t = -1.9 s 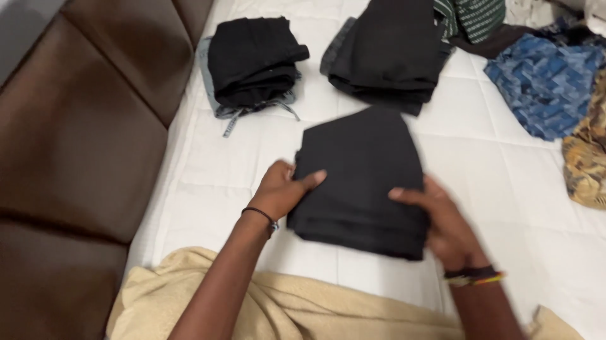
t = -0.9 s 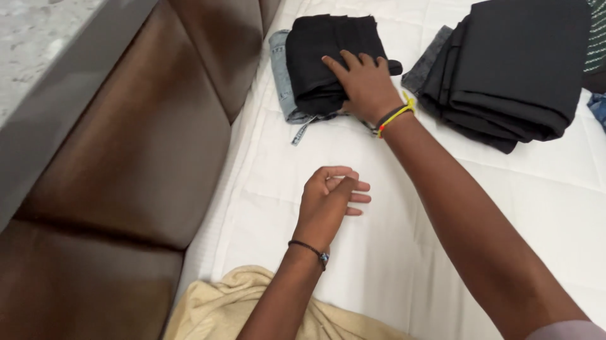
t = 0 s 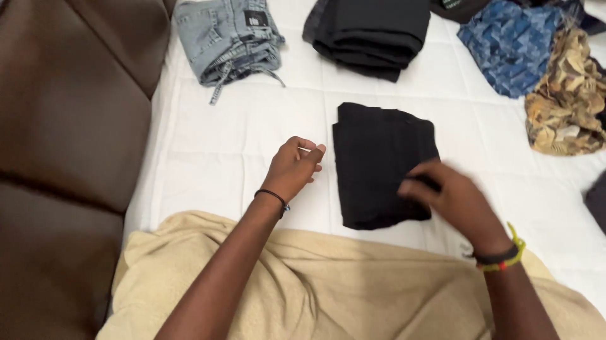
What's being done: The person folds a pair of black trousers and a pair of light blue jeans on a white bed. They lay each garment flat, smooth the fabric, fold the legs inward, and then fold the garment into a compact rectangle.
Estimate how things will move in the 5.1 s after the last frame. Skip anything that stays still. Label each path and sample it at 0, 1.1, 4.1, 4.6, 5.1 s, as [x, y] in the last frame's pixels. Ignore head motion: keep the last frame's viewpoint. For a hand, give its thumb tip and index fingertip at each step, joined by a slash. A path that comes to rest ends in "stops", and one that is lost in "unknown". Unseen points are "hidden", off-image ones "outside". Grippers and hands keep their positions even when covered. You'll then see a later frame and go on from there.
black trousers with back pocket: [383, 165] [332, 163] [368, 171] [367, 170] [380, 173]
left hand: [323, 147]/[314, 151] [263, 154]/[242, 151] [162, 128]/[143, 119] [154, 123]/[136, 129] [215, 115]/[208, 99]
right hand: [400, 198]/[410, 180] [352, 194]/[370, 171] unknown

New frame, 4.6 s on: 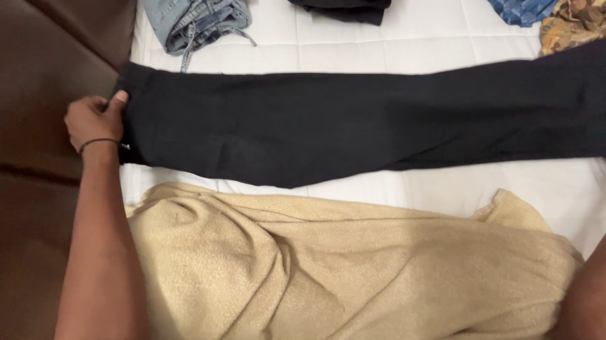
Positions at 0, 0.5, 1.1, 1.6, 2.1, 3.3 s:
left hand: [125, 97]/[109, 106] [178, 78]/[167, 61] [355, 130]/[315, 96] [354, 131]/[309, 98] [420, 170]/[413, 127] [423, 163]/[414, 148]

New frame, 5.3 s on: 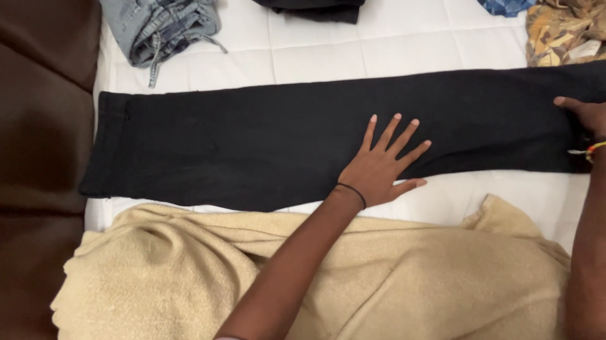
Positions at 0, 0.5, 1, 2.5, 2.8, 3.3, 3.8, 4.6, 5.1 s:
black trousers with back pocket: [350, 137] [329, 142] [297, 144] [302, 141] [304, 139] [305, 139] [259, 148] [264, 142] [268, 143]
left hand: [425, 185]/[429, 143] [423, 161]/[419, 131] [465, 121]/[431, 106] [507, 103]/[509, 80] [506, 102]/[510, 72] [470, 86]/[466, 67] [334, 105]/[373, 92] [354, 94]/[348, 117] [369, 84]/[348, 79]
right hand: [567, 95]/[600, 85] [499, 70]/[545, 59] [472, 117]/[501, 100] [441, 135]/[458, 100] [458, 139]/[496, 125] [490, 114]/[543, 103] [382, 108]/[408, 103] [360, 125]/[390, 85] [359, 137]/[388, 90]

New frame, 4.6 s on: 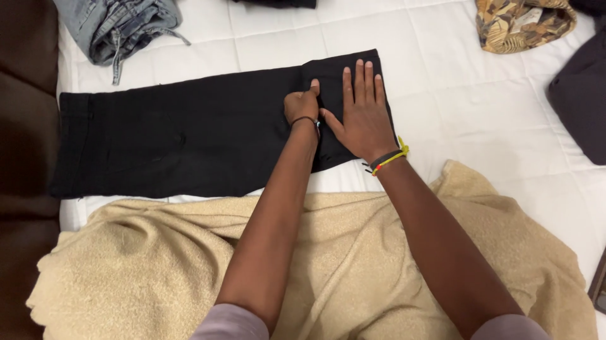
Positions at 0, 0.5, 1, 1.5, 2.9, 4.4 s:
black trousers with back pocket: [227, 132] [230, 132] [230, 134] [227, 136] [226, 132] [282, 123]
left hand: [318, 80]/[314, 103] [330, 68]/[310, 64] [376, 89]/[373, 68] [376, 90]/[368, 60] [385, 49]/[385, 29] [379, 114]/[360, 81]
right hand: [324, 110]/[350, 67] [324, 122]/[348, 73] [336, 128]/[351, 86] [337, 142]/[382, 111] [399, 93]/[408, 90] [415, 100]/[436, 94]

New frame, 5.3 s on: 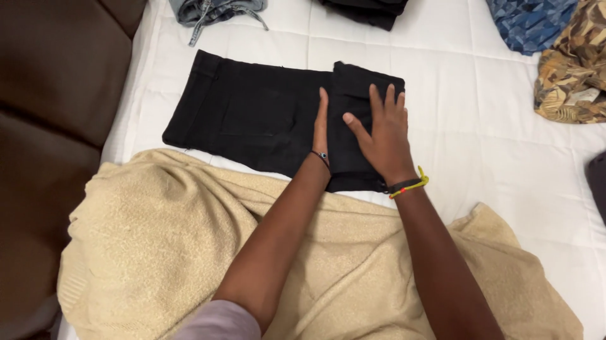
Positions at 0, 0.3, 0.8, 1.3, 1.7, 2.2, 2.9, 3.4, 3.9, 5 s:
black trousers with back pocket: [289, 121] [290, 121] [279, 113] [279, 114] [285, 111] [280, 114] [280, 124] [294, 127] stops
left hand: [320, 91]/[359, 95] [345, 109]/[332, 114] [399, 86]/[382, 84] [402, 65]/[385, 75] [390, 113]/[399, 96] [387, 108]/[391, 79] [351, 129]/[346, 98] [349, 146]/[345, 113] [359, 137]/[352, 108] [370, 123]/[354, 92]
right hand: [346, 117]/[375, 88] [341, 128]/[381, 96] [376, 130]/[396, 142] [375, 143]/[394, 155] [355, 132]/[364, 106] [347, 143]/[372, 117] [354, 135]/[368, 108] [357, 126]/[373, 96] [357, 134]/[363, 106] [395, 126]/[417, 138]

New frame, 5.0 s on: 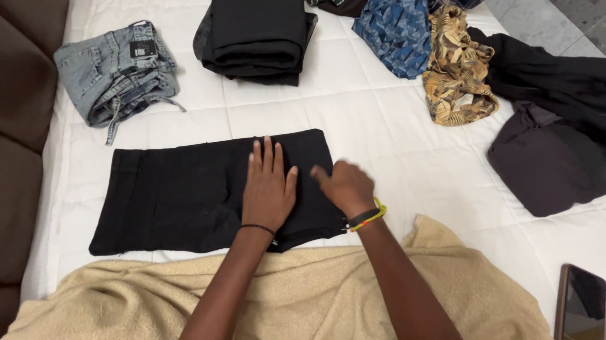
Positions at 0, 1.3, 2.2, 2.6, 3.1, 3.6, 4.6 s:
black trousers with back pocket: [220, 195] [252, 183] [252, 191] [248, 175] [246, 177] [257, 183] [267, 175]
left hand: [295, 168]/[274, 143] [294, 167]/[301, 172] [268, 145]/[245, 158] [323, 131]/[297, 118] [308, 108]/[295, 126] [304, 157]/[296, 133] [284, 190]/[269, 159]
right hand: [319, 164]/[343, 170] [281, 152]/[295, 155] [269, 175]/[302, 148] [272, 193]/[299, 161] [269, 208]/[295, 173] [290, 175]/[292, 144] [316, 161]/[320, 159]

